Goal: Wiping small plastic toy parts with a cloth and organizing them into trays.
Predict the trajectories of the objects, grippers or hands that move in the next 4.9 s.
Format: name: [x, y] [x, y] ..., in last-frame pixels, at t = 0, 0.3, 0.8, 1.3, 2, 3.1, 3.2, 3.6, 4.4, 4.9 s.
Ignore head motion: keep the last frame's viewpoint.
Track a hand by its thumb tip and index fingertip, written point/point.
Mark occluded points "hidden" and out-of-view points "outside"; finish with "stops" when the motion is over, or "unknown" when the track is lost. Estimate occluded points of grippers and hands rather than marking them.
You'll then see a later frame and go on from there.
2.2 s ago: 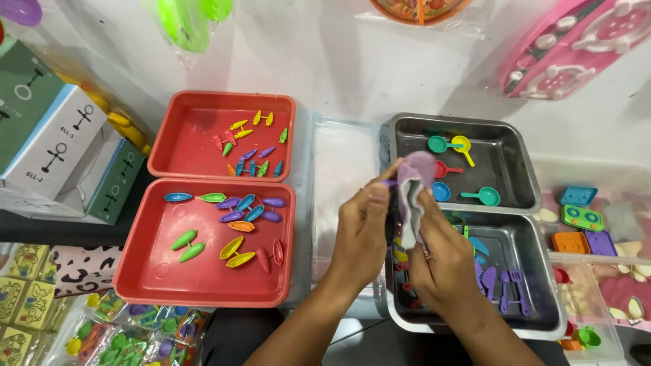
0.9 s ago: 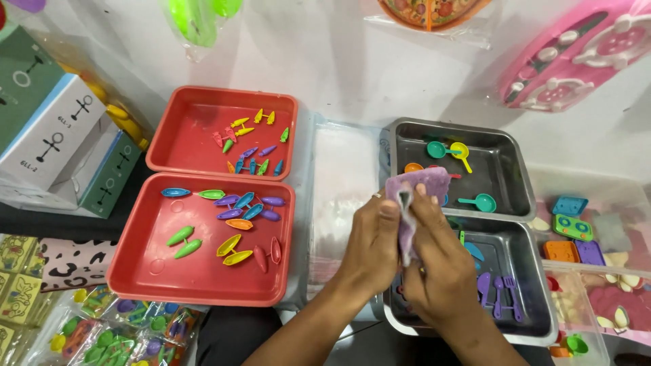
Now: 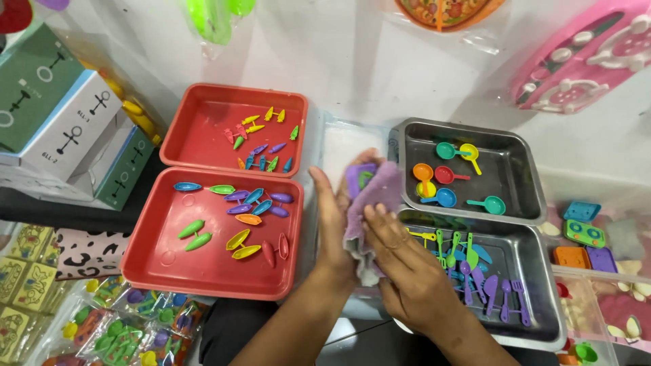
purple toy stove with green burners: [362, 185] [370, 184] [386, 182] [408, 200] [394, 194] [400, 195] [401, 194] [406, 201] [416, 214] [395, 217]
purple and grey cloth: [373, 216] [422, 194] [413, 200] [431, 209] [400, 229] [409, 230] [410, 229] [427, 226] [443, 205] [437, 207]
left hand: [310, 175]/[374, 151] [396, 195]/[411, 224] [361, 178]/[403, 158] [415, 203]/[435, 204] [365, 180]/[415, 160] [369, 181]/[421, 160] [371, 183]/[423, 159] [402, 203]/[447, 182] [407, 194]/[433, 182] [394, 182]/[414, 164]
right hand: [383, 270]/[362, 226] [425, 251]/[413, 200] [403, 260]/[390, 212] [432, 242]/[428, 212] [403, 264]/[392, 239] [418, 258]/[401, 231] [416, 252]/[401, 229] [421, 245]/[418, 229] [441, 216]/[444, 199] [433, 226]/[433, 213]

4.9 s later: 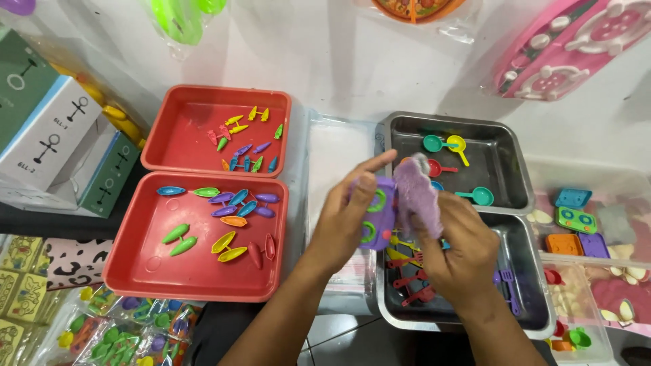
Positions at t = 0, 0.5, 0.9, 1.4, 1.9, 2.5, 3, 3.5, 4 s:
purple toy stove with green burners: [374, 211] [336, 177] [341, 177] [347, 177] [343, 179] [339, 180] [367, 189] [393, 189] [428, 230]
purple and grey cloth: [417, 198] [360, 209] [394, 188] [365, 202] [394, 191] [363, 207] [387, 205] [428, 195] [443, 185]
left hand: [370, 176]/[393, 156] [313, 154]/[324, 121] [363, 202]/[402, 177] [318, 164]/[356, 139] [347, 185]/[389, 211] [303, 159]/[341, 139] [315, 175]/[382, 155] [364, 167]/[388, 155] [407, 190]/[436, 212]
right hand: [414, 218]/[414, 205] [376, 261]/[351, 227] [387, 238]/[386, 229] [369, 259]/[361, 247] [389, 254]/[382, 241] [383, 253]/[360, 215] [381, 257]/[386, 207] [423, 218]/[437, 185] [447, 200]/[446, 194]

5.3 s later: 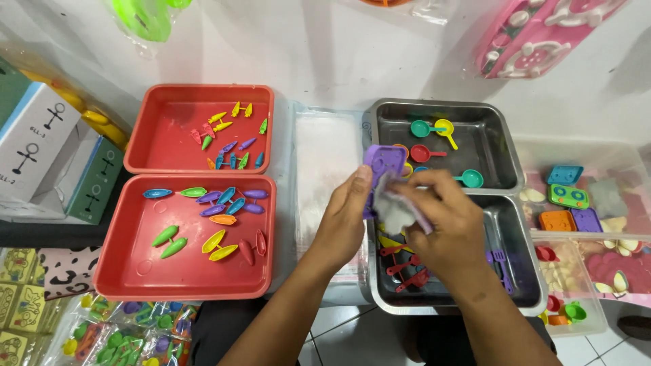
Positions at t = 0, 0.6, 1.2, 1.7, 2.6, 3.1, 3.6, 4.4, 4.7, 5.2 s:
purple toy stove with green burners: [382, 175] [397, 173] [400, 175] [399, 176] [398, 179] [381, 177] [380, 172] [377, 166] [380, 168] [388, 172]
purple and grey cloth: [399, 206] [408, 208] [416, 209] [412, 210] [421, 204] [408, 211] [394, 213] [394, 219] [401, 236] [395, 232]
left hand: [363, 168]/[393, 156] [377, 179]/[411, 186] [383, 184]/[410, 189] [377, 185]/[406, 190] [384, 181]/[398, 218] [359, 170]/[387, 201] [357, 168]/[385, 198] [355, 171]/[384, 142] [363, 183]/[387, 145] [364, 179]/[401, 159]
right hand: [409, 215]/[388, 187] [410, 210]/[393, 185] [415, 201]/[400, 183] [394, 219]/[404, 184] [433, 197]/[411, 178] [404, 223]/[399, 187] [397, 214]/[377, 192] [383, 219]/[382, 196] [402, 234]/[384, 203] [388, 226]/[381, 201]

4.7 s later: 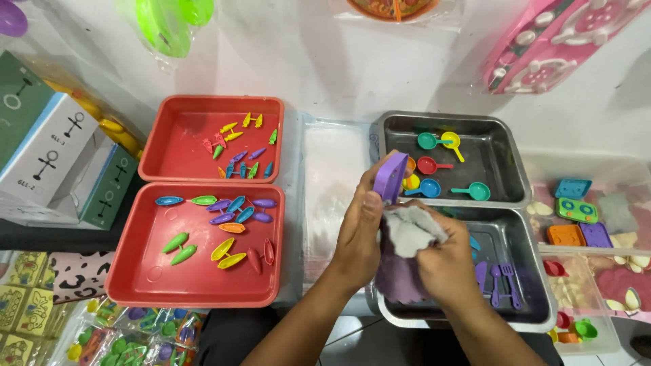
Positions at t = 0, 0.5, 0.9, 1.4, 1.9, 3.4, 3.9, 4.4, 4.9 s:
purple toy stove with green burners: [391, 180] [397, 184] [407, 188] [386, 177] [385, 182] [399, 184] [409, 186] [404, 200] [417, 189]
purple and grey cloth: [409, 247] [404, 243] [412, 237] [395, 236] [393, 249] [410, 230] [416, 225] [434, 214] [421, 230]
left hand: [374, 194]/[397, 158] [375, 191]/[411, 172] [387, 195]/[416, 184] [365, 178]/[399, 165] [358, 183]/[391, 153] [377, 184]/[412, 167] [382, 194]/[418, 189] [384, 192]/[415, 212] [390, 195]/[424, 207]
right hand: [410, 245]/[392, 214] [397, 237]/[390, 212] [410, 228]/[403, 206] [399, 248]/[387, 211] [385, 238]/[372, 222] [403, 220]/[392, 208] [409, 215]/[406, 203] [424, 203]/[421, 191] [414, 212]/[407, 204]

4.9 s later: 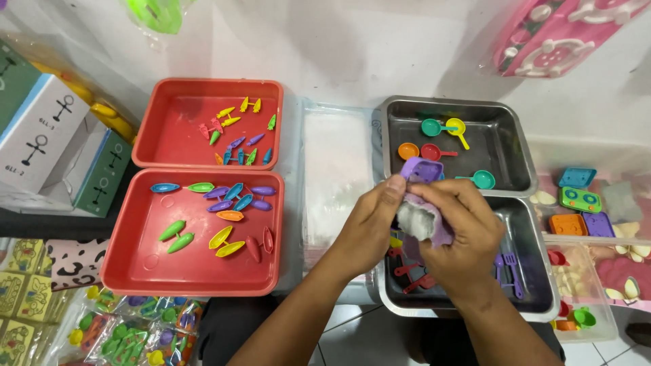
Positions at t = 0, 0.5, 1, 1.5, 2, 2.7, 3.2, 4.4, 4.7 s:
purple toy stove with green burners: [418, 177] [411, 174] [406, 178] [408, 176] [395, 172] [392, 173] [385, 178] [397, 174] [405, 173]
purple and grey cloth: [422, 220] [419, 214] [420, 213] [411, 220] [400, 231] [395, 234] [404, 225] [409, 224] [416, 216]
left hand: [390, 183]/[425, 196] [388, 182]/[422, 186] [385, 184]/[414, 201] [385, 179]/[415, 199] [371, 176]/[383, 170] [360, 175]/[403, 165] [361, 175]/[395, 164] [375, 182]/[412, 156] [384, 184]/[424, 172]
right hand: [415, 201]/[408, 192] [415, 204]/[409, 182] [393, 213]/[403, 181] [406, 204]/[400, 193] [389, 236]/[391, 199] [387, 251]/[377, 205] [414, 233]/[390, 195] [398, 223]/[401, 188] [408, 216]/[411, 188]

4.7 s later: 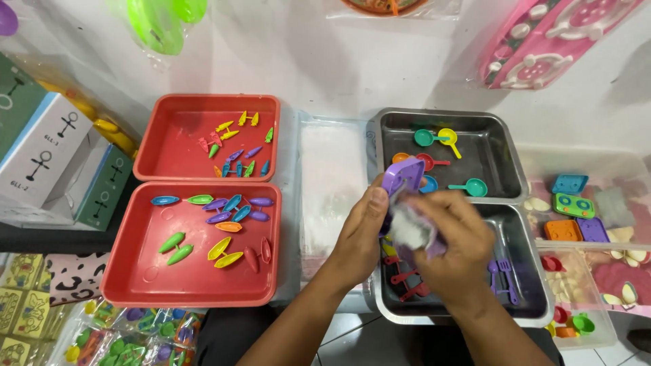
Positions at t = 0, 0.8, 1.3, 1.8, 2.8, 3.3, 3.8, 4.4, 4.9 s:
purple toy stove with green burners: [401, 182] [408, 189] [402, 197] [406, 201] [373, 198] hidden hidden [378, 184] [368, 180]
purple and grey cloth: [413, 224] [409, 235] [427, 212] [431, 219] [457, 194] [394, 195] [404, 190] [398, 205] [391, 198]
left hand: [381, 193]/[420, 181] [382, 186]/[421, 201] [386, 188]/[416, 203] [396, 191]/[420, 216] [390, 186]/[381, 166] [328, 181]/[385, 153] [369, 190]/[379, 233] [362, 182]/[398, 173] [345, 178]/[388, 163]
right hand: [405, 224]/[407, 197] [392, 231]/[396, 207] [418, 198]/[418, 189] [427, 197]/[421, 186] [480, 169]/[473, 174] [381, 250]/[364, 199] [411, 241]/[387, 185] [392, 239]/[376, 210] [406, 233]/[380, 198]

